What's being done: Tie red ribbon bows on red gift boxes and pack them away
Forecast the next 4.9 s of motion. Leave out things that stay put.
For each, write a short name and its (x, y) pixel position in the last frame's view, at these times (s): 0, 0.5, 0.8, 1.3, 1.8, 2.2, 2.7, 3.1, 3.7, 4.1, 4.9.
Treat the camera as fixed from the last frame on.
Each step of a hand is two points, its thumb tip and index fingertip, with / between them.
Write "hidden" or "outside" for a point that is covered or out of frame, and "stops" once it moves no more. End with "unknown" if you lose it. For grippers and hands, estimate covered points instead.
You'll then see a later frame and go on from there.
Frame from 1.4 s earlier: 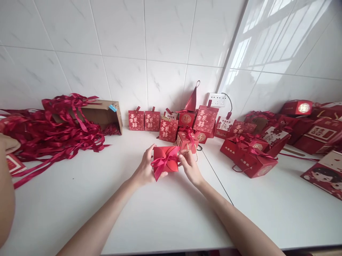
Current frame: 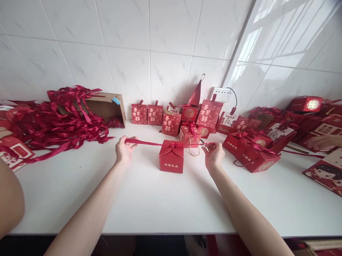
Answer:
left hand: (125, 137)/(126, 141) (122, 141)/(121, 144) (118, 140)/(119, 143) (150, 144)/(148, 144) (159, 152)/(157, 143) (162, 153)/(159, 144) (158, 149)/(152, 156) (156, 150)/(149, 155) (145, 141)/(138, 149) (137, 137)/(136, 143) (167, 109)/(172, 105)
right hand: (214, 142)/(215, 147) (215, 142)/(218, 147) (216, 141)/(219, 146) (201, 138)/(193, 150) (179, 155)/(186, 157) (181, 152)/(186, 153) (192, 141)/(197, 152) (192, 142)/(196, 155) (200, 143)/(204, 151) (211, 141)/(211, 146) (185, 106)/(176, 108)

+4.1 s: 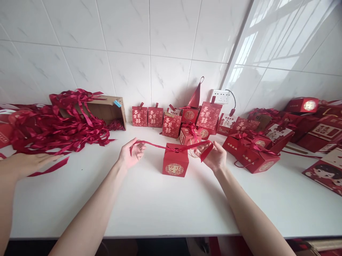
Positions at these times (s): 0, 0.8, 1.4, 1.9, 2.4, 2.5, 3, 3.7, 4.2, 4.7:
red gift box with gold emblem and ribbon: (175, 160) (172, 158) (171, 159) (171, 159) (171, 159) (171, 159) (171, 158) (173, 158) (173, 159) (167, 170)
left hand: (139, 138)/(137, 143) (169, 110)/(174, 106) (171, 111)/(176, 106) (172, 111)/(176, 106) (172, 112)/(177, 106) (171, 111)/(177, 105) (170, 110)/(175, 108) (164, 114)/(159, 122) (173, 155)/(161, 154) (166, 155)/(155, 162)
right hand: (212, 141)/(212, 146) (187, 106)/(178, 109) (186, 106)/(176, 108) (186, 107)/(176, 108) (186, 106)/(175, 108) (186, 106)/(176, 108) (188, 109)/(179, 116) (182, 145)/(195, 146) (189, 152)/(190, 151) (199, 149)/(192, 152)

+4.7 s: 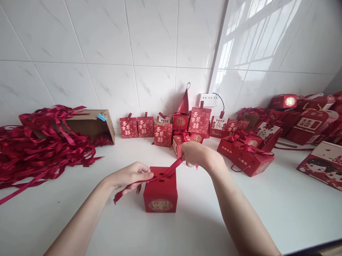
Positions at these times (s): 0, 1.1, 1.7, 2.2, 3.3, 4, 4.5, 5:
left hand: (157, 173)/(146, 181) (145, 184)/(141, 196) (145, 185)/(143, 194) (147, 181)/(143, 187) (147, 181)/(140, 179) (148, 179)/(138, 182) (148, 181)/(139, 189) (149, 186)/(144, 192)
right hand: (193, 161)/(187, 163) (173, 177)/(179, 176) (175, 172)/(181, 177) (183, 186)/(187, 186) (181, 176)/(184, 179) (180, 180)/(185, 183) (180, 181)/(186, 183) (181, 183)/(188, 183)

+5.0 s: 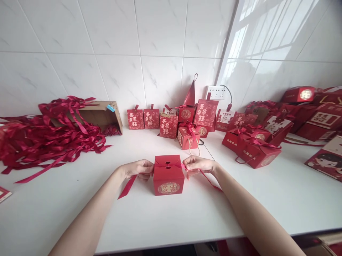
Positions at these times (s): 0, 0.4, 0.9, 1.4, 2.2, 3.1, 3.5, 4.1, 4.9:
left hand: (155, 169)/(150, 175) (157, 169)/(152, 177) (155, 165)/(148, 172) (160, 158)/(155, 163) (165, 154)/(164, 155) (167, 162)/(168, 166) (168, 158)/(168, 164) (166, 158)/(167, 168) (159, 166)/(158, 171)
right hand: (185, 168)/(191, 169) (184, 164)/(185, 165) (170, 157)/(164, 160) (168, 160)/(165, 156) (166, 159)/(175, 156) (171, 158)/(173, 160) (172, 164)/(169, 164) (170, 164)/(169, 168) (178, 163)/(179, 166)

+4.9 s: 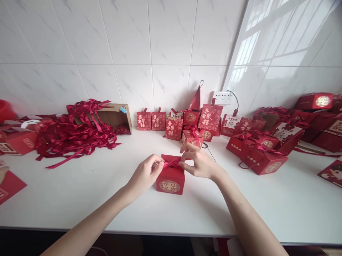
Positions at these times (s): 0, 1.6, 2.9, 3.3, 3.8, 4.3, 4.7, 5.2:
red gift box with gold emblem and ribbon: (171, 176) (169, 178) (171, 205) (174, 217) (175, 218) (175, 218) (176, 215) (177, 215)
left hand: (162, 163)/(161, 168) (163, 165)/(155, 173) (160, 186)/(153, 195) (164, 202)/(169, 187) (178, 197)/(181, 198) (176, 193)/(179, 202) (172, 194)/(183, 190) (173, 192)/(184, 189)
right hand: (179, 162)/(180, 165) (176, 163)/(180, 173) (189, 195)/(193, 207) (206, 251)/(204, 219) (201, 189)/(209, 210) (196, 184)/(195, 175) (189, 174)/(190, 166) (193, 186)/(205, 207)

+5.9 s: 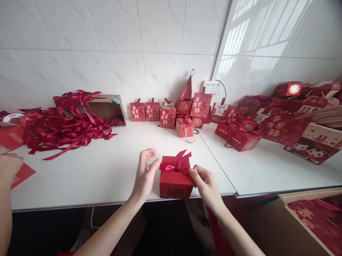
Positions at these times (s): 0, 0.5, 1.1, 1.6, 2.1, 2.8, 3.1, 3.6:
red gift box with gold emblem and ribbon: (176, 178) (177, 178) (183, 179) (185, 173) (186, 173) (197, 171) (210, 179) (217, 184)
left hand: (159, 158)/(157, 154) (161, 166)/(156, 178) (159, 165)/(162, 168) (154, 164)/(156, 164) (159, 163)/(161, 161) (184, 202)/(180, 212) (182, 168)/(180, 170) (204, 177)/(201, 180)
right hand: (190, 167)/(197, 181) (191, 165)/(197, 180) (190, 192)/(199, 178) (207, 176)/(212, 167) (187, 186)/(203, 155) (198, 189)/(212, 155) (211, 195)/(230, 160) (214, 201)/(240, 163)

